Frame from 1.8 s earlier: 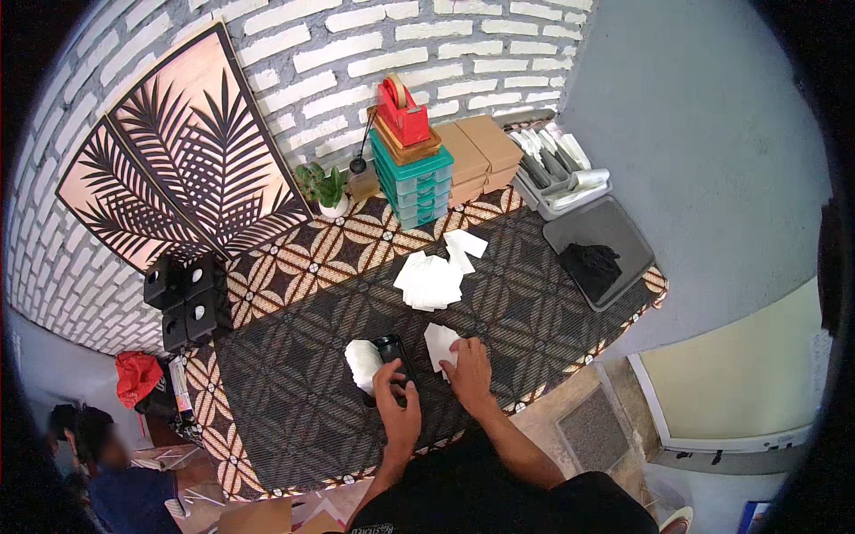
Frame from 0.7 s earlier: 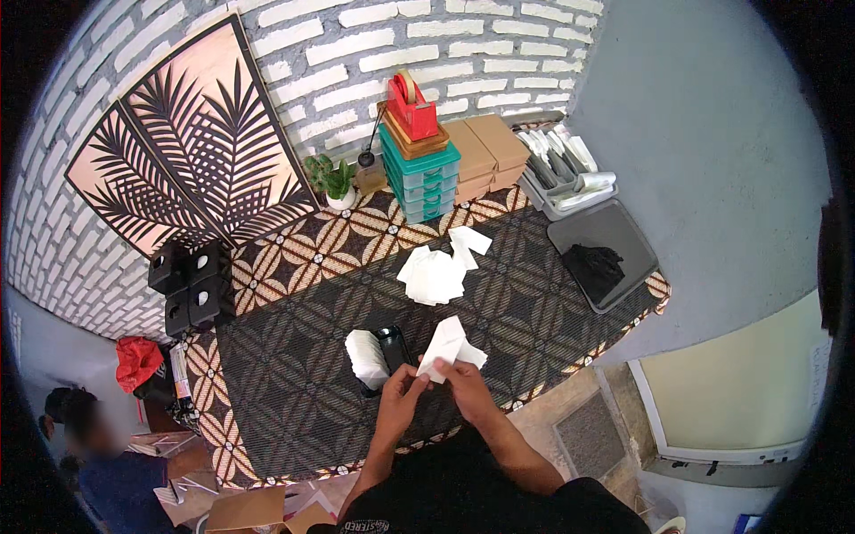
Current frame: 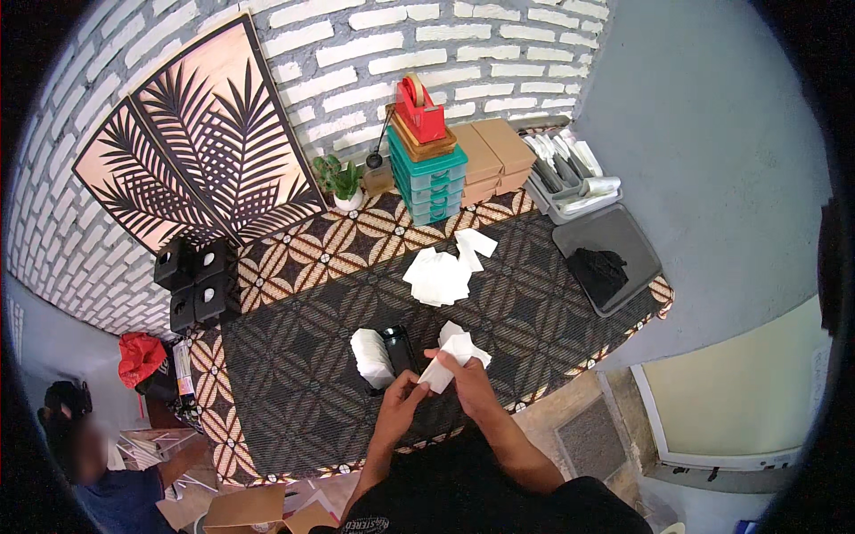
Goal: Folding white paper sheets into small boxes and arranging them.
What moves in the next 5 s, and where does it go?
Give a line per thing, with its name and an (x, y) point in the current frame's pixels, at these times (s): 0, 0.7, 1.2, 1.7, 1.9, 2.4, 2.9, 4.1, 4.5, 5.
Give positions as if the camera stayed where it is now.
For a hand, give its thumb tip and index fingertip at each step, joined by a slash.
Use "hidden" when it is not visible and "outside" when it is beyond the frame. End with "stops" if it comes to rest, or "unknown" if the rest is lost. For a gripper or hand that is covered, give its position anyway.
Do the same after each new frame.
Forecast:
folded white paper sleeve: (446, 363) (445, 365) (445, 369) (389, 369) (375, 377) stops
folded white paper sleeve: hidden hidden hidden hidden hidden hidden (454, 346) (442, 357) (445, 372) (432, 366)
left hand: (426, 383)/(425, 389) (430, 387)/(428, 392) (428, 387)/(426, 392) (359, 388)/(350, 375) (360, 390)/(347, 374) (369, 386)/(356, 369) (459, 385)/(452, 365) (431, 380)/(430, 383) (425, 387)/(428, 388) (416, 387)/(419, 388)
right hand: (440, 357)/(430, 355) (455, 348)/(447, 348) (450, 348)/(448, 348) (396, 372)/(401, 361) (391, 380)/(391, 364) (408, 368)/(408, 353) (463, 361)/(471, 349) (458, 351)/(455, 364) (442, 356)/(435, 356) (431, 362)/(431, 369)

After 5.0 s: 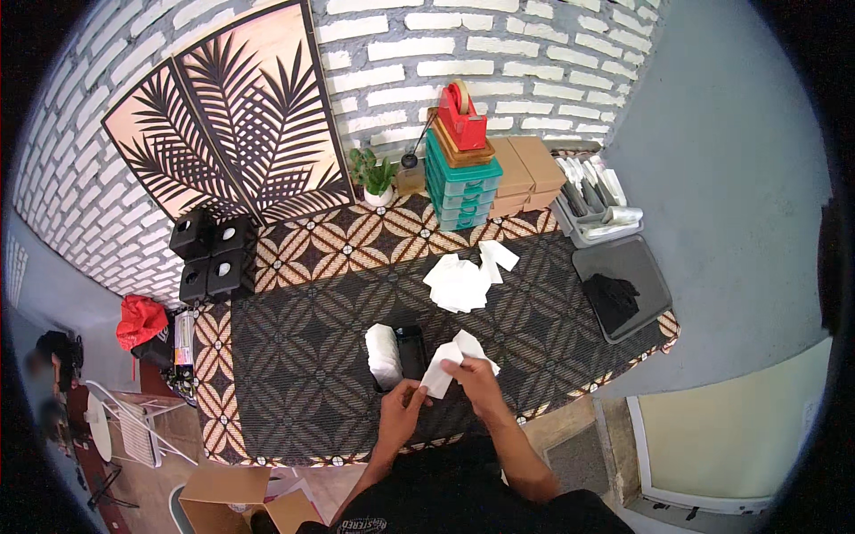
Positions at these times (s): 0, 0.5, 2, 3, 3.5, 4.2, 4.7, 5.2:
folded white paper sleeve: (441, 370) (417, 365) (381, 373) (384, 365) (384, 365) (385, 360) (385, 359) (385, 372)
left hand: (422, 389)/(425, 390) (370, 383)/(368, 371) (368, 379)/(364, 363) (373, 382)/(368, 364) (373, 381)/(370, 364) (373, 383)/(369, 365) (375, 383)/(367, 361) (385, 380)/(364, 350)
right hand: (441, 365)/(439, 372) (424, 371)/(431, 366) (397, 374)/(398, 367) (385, 403)/(392, 391) (385, 411)/(389, 395) (383, 405)/(389, 390) (384, 402)/(387, 384) (391, 411)/(397, 386)

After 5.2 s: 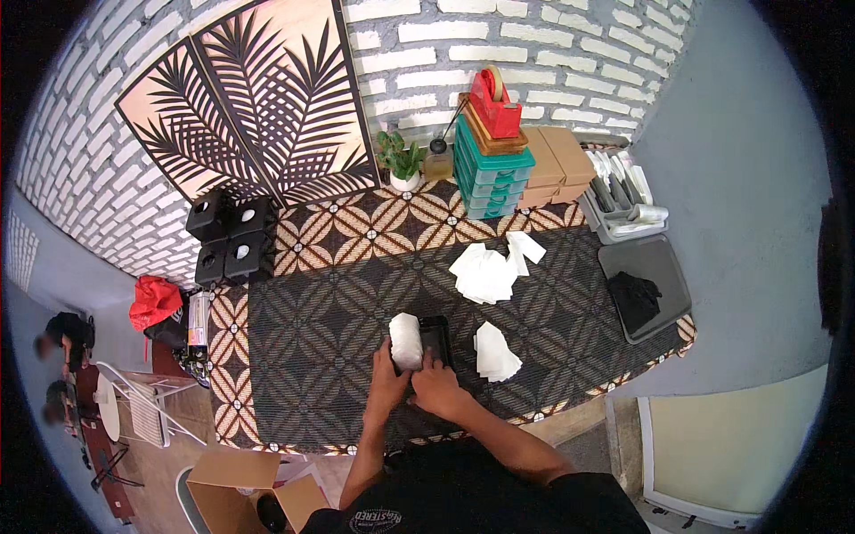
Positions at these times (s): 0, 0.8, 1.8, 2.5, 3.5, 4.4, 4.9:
folded white paper sleeve: hidden (489, 349) (489, 348) (477, 356) (413, 366) (410, 365) (408, 361)
left hand: (407, 369)/(388, 338) (474, 392)/(473, 369) (484, 388)/(472, 364) (461, 377)/(462, 379) (384, 373)/(374, 354) (410, 374)/(383, 339) (420, 374)/(390, 337)
right hand: (412, 401)/(419, 376) (496, 359)/(505, 349) (496, 360)/(502, 355) (488, 351)/(477, 351) (424, 372)/(422, 362) (427, 372)/(438, 329) (424, 326)/(410, 332)

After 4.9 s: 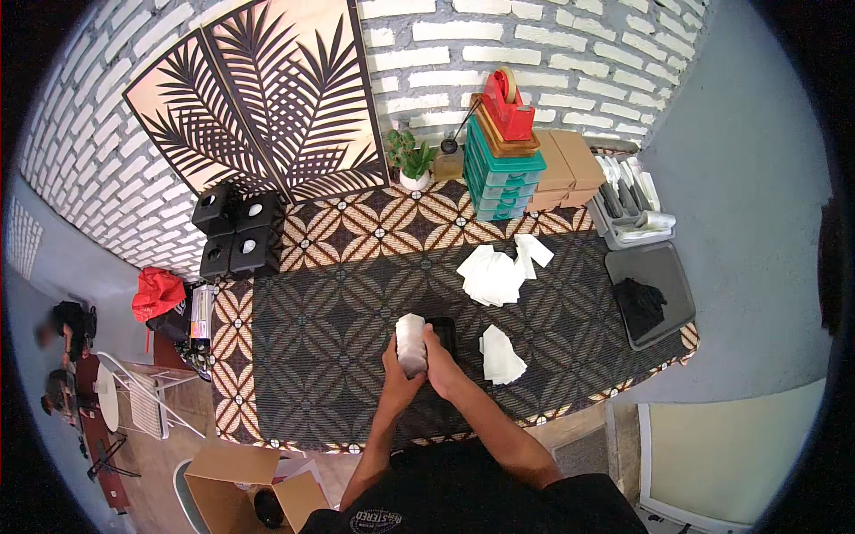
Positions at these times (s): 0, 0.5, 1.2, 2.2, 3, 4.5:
folded white paper sleeve: hidden hidden (495, 352) (486, 365) (487, 348) (450, 327)
left hand: (424, 374)/(395, 336) (446, 378)/(442, 355) (485, 382)/(483, 360) (481, 388)/(486, 385) (465, 392)/(469, 382) (422, 377)/(426, 379)
right hand: (431, 326)/(416, 331) (478, 348)/(480, 340) (503, 364)/(509, 359) (500, 368)/(492, 369) (495, 370)/(497, 374) (458, 332)/(465, 323)

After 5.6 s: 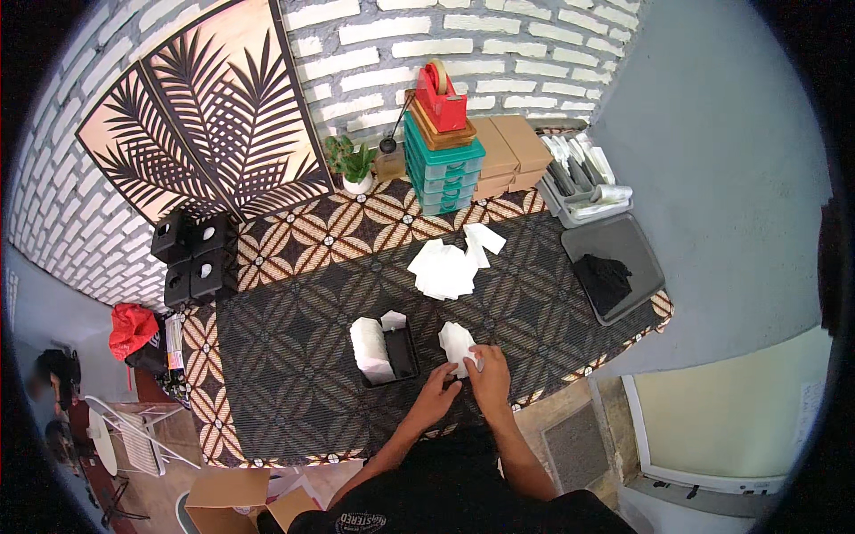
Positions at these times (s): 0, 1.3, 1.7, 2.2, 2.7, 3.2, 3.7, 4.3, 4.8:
folded white paper sleeve: (458, 347) (446, 349) (443, 362) (403, 322) (393, 322) stops
left hand: (458, 385)/(455, 365) (428, 371)/(426, 372) (423, 378)/(420, 378) (377, 374)/(384, 375) (386, 374)/(392, 372) (457, 384)/(453, 366) (455, 376)/(454, 365) (429, 373)/(425, 371) (422, 375)/(422, 374)
right hand: (470, 359)/(475, 351) (453, 352)/(447, 358) (445, 348)/(436, 344) (414, 328)/(419, 323) (418, 325)/(418, 311) (471, 359)/(476, 352) (465, 357)/(473, 345) (446, 356)/(442, 359) (439, 353)/(431, 351)

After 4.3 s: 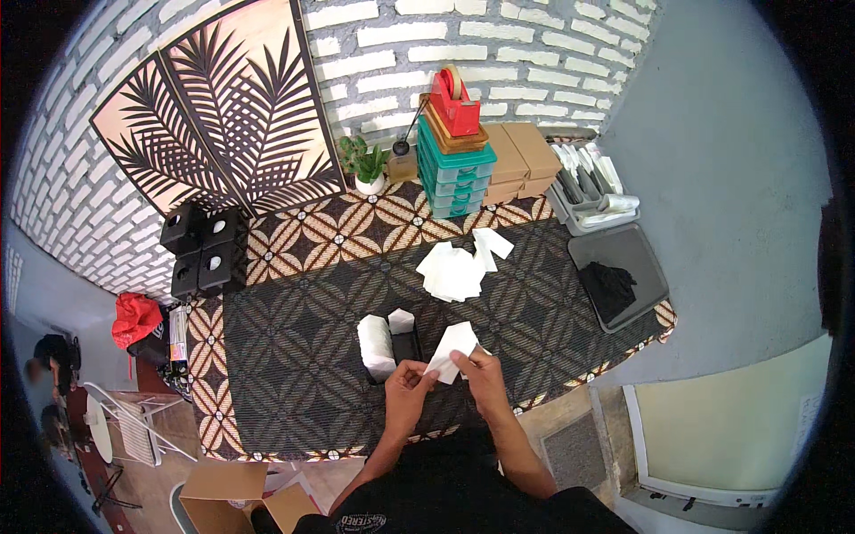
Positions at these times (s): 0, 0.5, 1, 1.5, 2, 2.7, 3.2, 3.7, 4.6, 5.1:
folded white paper sleeve: (452, 352) (452, 359) (429, 347) (400, 320) (399, 322) (399, 322) (399, 322) (399, 322) (399, 322) hidden
folded white paper sleeve: hidden hidden hidden hidden (465, 351) (465, 350) (466, 346) (457, 350) (409, 321) (402, 324)
left hand: (434, 372)/(430, 371) (427, 374)/(427, 373) (395, 369)/(403, 366) (358, 373)/(375, 387) (442, 386)/(453, 377) (460, 381)/(460, 366) (446, 369)/(445, 369) (439, 372)/(440, 375) (394, 372)/(387, 359) (404, 372)/(419, 372)
right hand: (452, 356)/(447, 360) (445, 352)/(438, 351) (435, 348)/(438, 347) (412, 326)/(413, 313) (478, 344)/(478, 339) (473, 366)/(482, 358) (458, 361)/(454, 360) (454, 356)/(442, 354) (421, 323)/(425, 317) (448, 320)/(448, 309)

